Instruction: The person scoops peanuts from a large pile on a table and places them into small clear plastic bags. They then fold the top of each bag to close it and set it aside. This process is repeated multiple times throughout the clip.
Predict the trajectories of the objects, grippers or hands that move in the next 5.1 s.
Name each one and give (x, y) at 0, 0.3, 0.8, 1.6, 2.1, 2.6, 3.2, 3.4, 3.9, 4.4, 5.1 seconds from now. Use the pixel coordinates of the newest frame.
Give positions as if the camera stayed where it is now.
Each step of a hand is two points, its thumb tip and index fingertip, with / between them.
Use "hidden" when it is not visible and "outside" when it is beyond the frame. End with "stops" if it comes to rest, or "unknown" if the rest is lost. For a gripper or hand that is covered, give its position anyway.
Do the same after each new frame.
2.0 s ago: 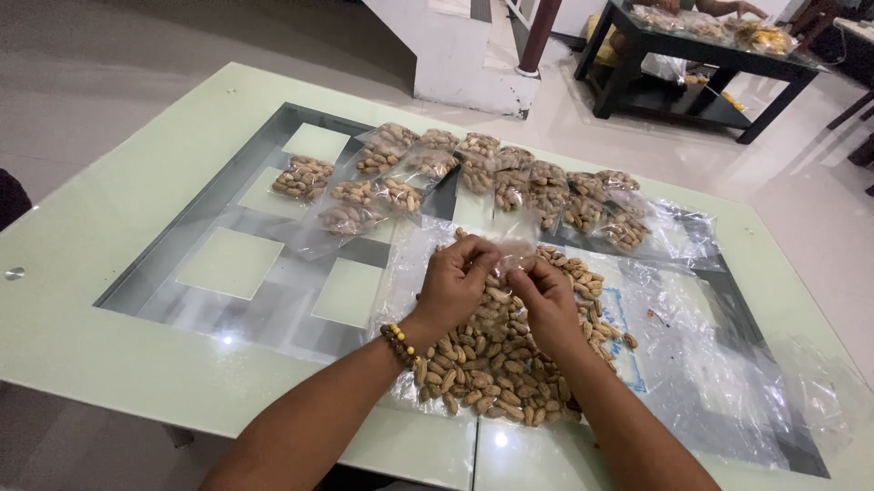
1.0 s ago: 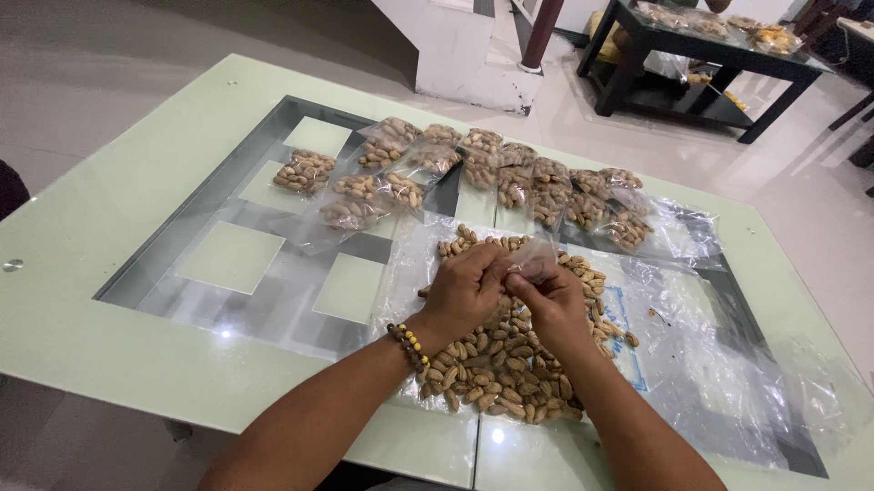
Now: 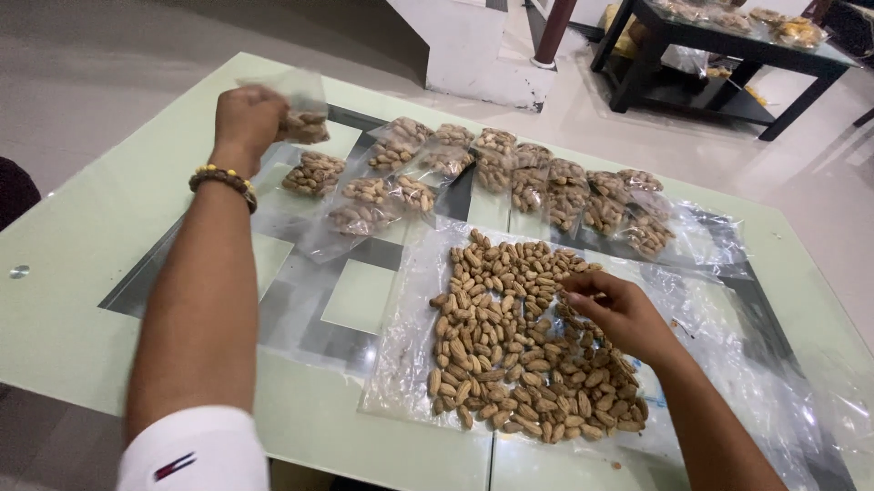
small clear bag of peanuts: (300, 120) (326, 145) (340, 157) stops
pile of loose peanuts: (526, 341) (526, 341) (526, 341) (552, 350) (537, 350) (526, 350) (534, 354) (543, 366) (543, 364) (541, 355) (530, 367)
left hand: (282, 112)/(286, 111) (308, 144)/(317, 133) (242, 138)/(247, 99) (533, 295)/(504, 252) (549, 268)/(518, 258) (532, 250)/(522, 248) (544, 263)/(535, 265) (548, 318)/(553, 301) (465, 465)/(478, 359) (477, 433)/(527, 412) (522, 277)/(481, 262)
right hand: (570, 299)/(560, 284) (596, 313)/(585, 305) (650, 324)/(644, 307) (650, 308)/(643, 295) (564, 264)/(565, 275) (547, 239)/(551, 242) (531, 240)/(530, 255) (552, 267)/(548, 272) (614, 459)/(625, 371) (569, 432)/(556, 374) (593, 298)/(601, 303)

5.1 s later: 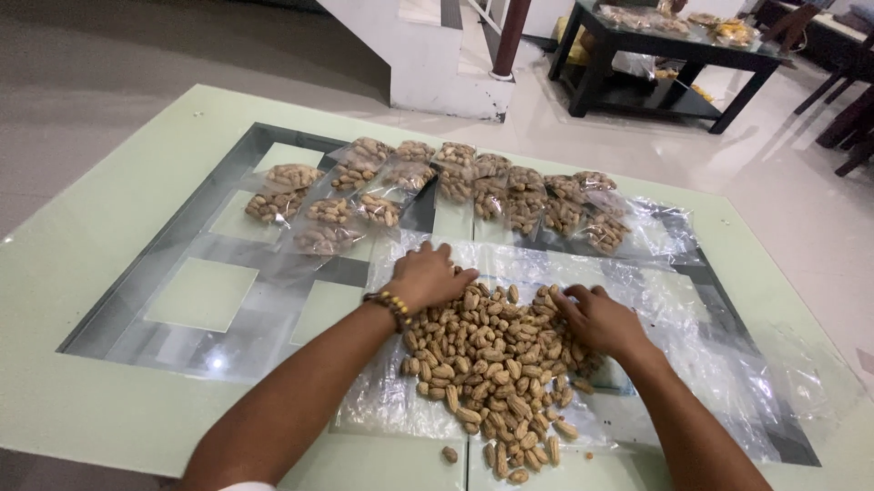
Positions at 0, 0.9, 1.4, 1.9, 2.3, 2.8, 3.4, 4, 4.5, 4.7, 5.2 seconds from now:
pile of loose peanuts: (498, 363) (503, 371) (501, 357) (499, 343) (513, 359) (491, 353) stops
stack of empty clear bags: (661, 229) (661, 229) (661, 229) (661, 229) (661, 229) (661, 229) (641, 244) (691, 353) stops
left hand: (484, 276)/(446, 265) (501, 361)/(507, 326) (500, 490)/(524, 403) (501, 414)/(522, 362) (519, 345)/(518, 295) (487, 333)/(487, 292) (474, 358)/(474, 310) (481, 336)/(479, 286) (480, 336)/(480, 286) (473, 332)/(470, 278) (460, 308)/(461, 261)
right hand: (554, 291)/(565, 296) (497, 367)/(490, 327) (514, 481)/(487, 394) (506, 406)/(502, 362) (539, 280)/(522, 276) (689, 232)/(720, 248) (672, 249)/(678, 245) (666, 277)/(654, 245) (649, 236)/(677, 220) (694, 242)/(683, 255) (689, 293)/(668, 279)

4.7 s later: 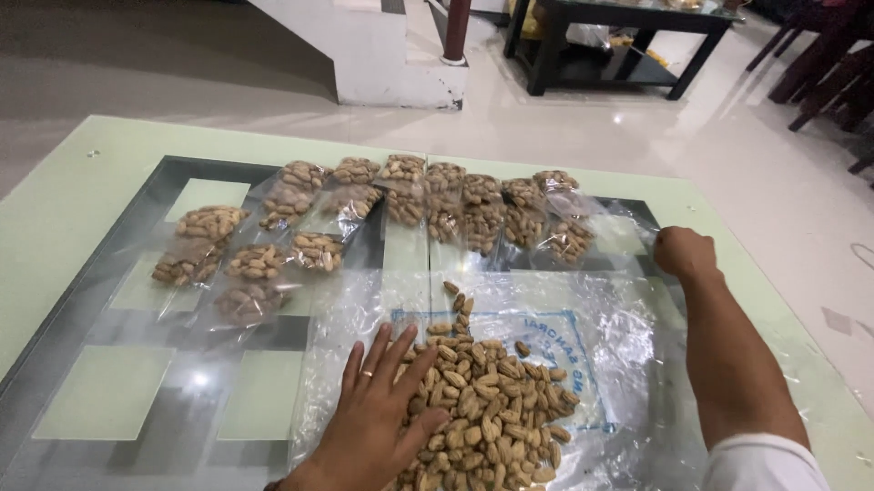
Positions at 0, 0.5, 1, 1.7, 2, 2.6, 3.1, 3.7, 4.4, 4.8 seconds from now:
stack of empty clear bags: (682, 387) (682, 387) (682, 387) (678, 415) (691, 463) stops
small clear plastic bag: hidden hidden hidden (638, 387) (500, 336) (435, 336) (448, 359) (436, 377) (449, 378) (424, 357)
left hand: (444, 411)/(436, 343) (427, 389)/(423, 331) (419, 401)/(419, 349) (423, 398)/(427, 358) (446, 393)/(413, 315) (403, 353)/(404, 313) (458, 424)/(459, 339) (422, 378)/(432, 335) (447, 415)/(459, 352) (385, 368)/(374, 319)
right hand: (674, 247)/(664, 260) (674, 316)/(652, 301) (615, 428)/(607, 371) (684, 414)/(670, 385) (547, 329)/(533, 289) (486, 327)/(470, 324) (445, 367)/(474, 377) (455, 368)/(441, 366) (450, 362)/(443, 363) (468, 366)/(466, 339)

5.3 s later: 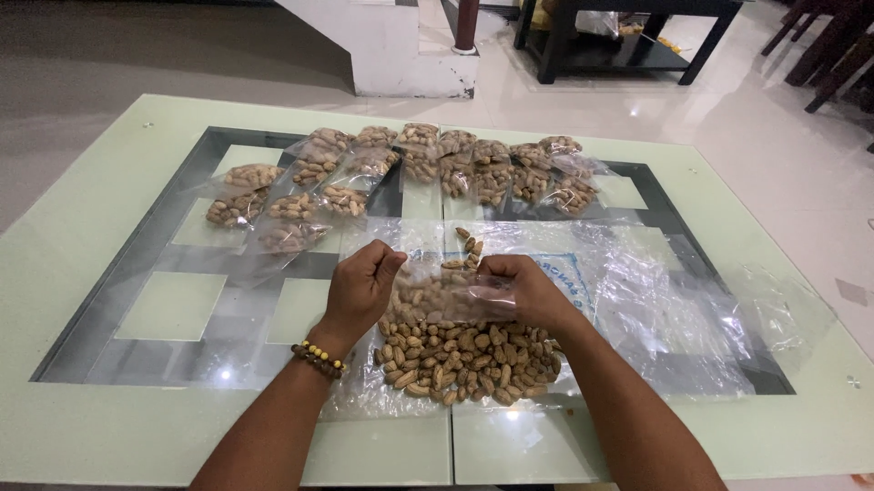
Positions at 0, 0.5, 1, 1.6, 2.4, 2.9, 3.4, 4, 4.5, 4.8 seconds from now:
small clear plastic bag: (448, 292) (445, 293) (453, 287) (432, 271) (446, 277) (455, 282) (464, 294) (401, 258) (418, 267) (439, 271)
left hand: (401, 250)/(390, 275) (454, 332)/(438, 233) (432, 310)/(448, 242) (427, 306)/(417, 222) (443, 316)/(434, 232) (444, 322)/(443, 241) (455, 334)/(458, 249) (417, 272)/(379, 205) (442, 297)/(400, 213) (447, 308)/(416, 224)
right hand: (472, 297)/(477, 292) (459, 285)/(485, 308) (481, 269)/(492, 296) (447, 307)/(445, 285) (496, 248)/(486, 250) (505, 240)/(491, 239) (552, 233)/(525, 224) (497, 240)/(486, 229) (458, 306)/(445, 294) (481, 270)/(472, 266)

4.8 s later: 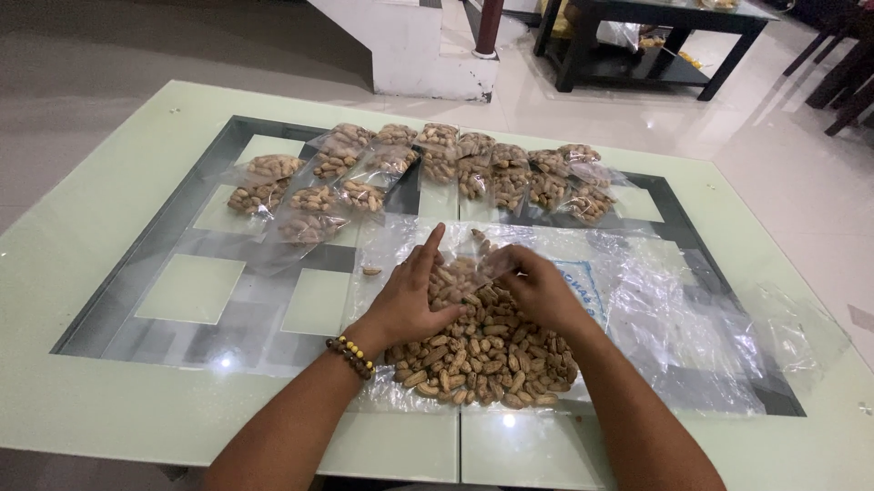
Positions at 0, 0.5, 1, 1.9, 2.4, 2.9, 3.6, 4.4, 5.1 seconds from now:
small clear plastic bag: (460, 273) (480, 280) (471, 282) (387, 235) (386, 230) (411, 231) (444, 251) (462, 267) (459, 260)
left hand: (467, 310)/(441, 224) (475, 321)/(462, 234) (463, 314)/(464, 233) (388, 226)/(398, 214) (410, 234)/(395, 210) (442, 255)/(396, 198) (456, 285)/(426, 216) (469, 303)/(444, 222) (468, 299)/(440, 223)
right hand: (502, 274)/(493, 270) (576, 229)/(552, 221) (571, 250)/(541, 216) (470, 310)/(462, 298) (452, 469)/(458, 473) (435, 348)/(428, 328) (494, 289)/(484, 288) (517, 238)/(497, 237) (503, 238)/(495, 227)

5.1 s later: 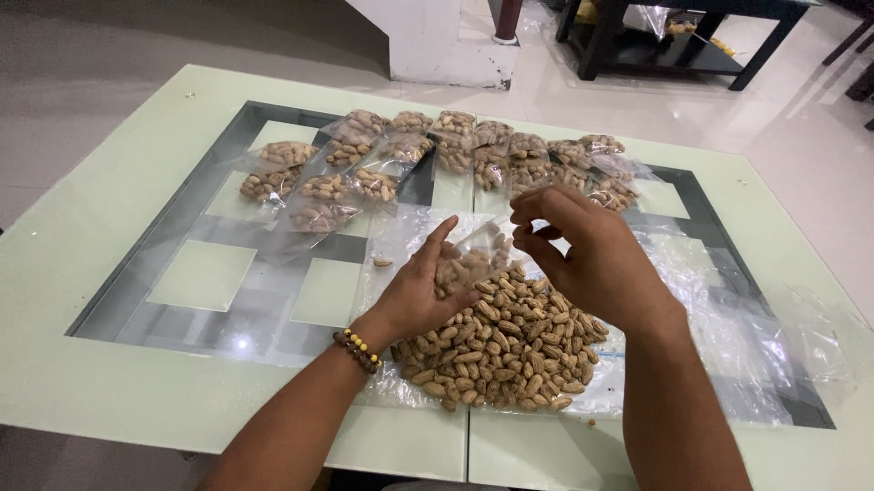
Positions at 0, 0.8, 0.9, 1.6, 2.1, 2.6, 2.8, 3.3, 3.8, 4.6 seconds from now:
small clear plastic bag: (472, 259) (418, 222) (419, 222) (456, 245) (467, 263) (409, 220) (415, 218) (435, 234) (479, 258) (481, 263)
left hand: (481, 300)/(454, 219) (435, 250)/(421, 207) (438, 254)/(425, 205) (448, 278)/(442, 218) (453, 285)/(456, 220) (416, 228)/(425, 213) (428, 238)/(423, 209) (446, 269)/(436, 211) (457, 294)/(467, 242) (469, 296)/(477, 256)
right hand: (520, 239)/(512, 227) (471, 298)/(447, 274) (476, 293)/(447, 269) (549, 247)/(536, 220) (521, 244)/(519, 220) (506, 267)/(491, 246) (481, 329)/(462, 293) (496, 279)/(476, 271) (540, 237)/(525, 217) (537, 236)/(516, 223)

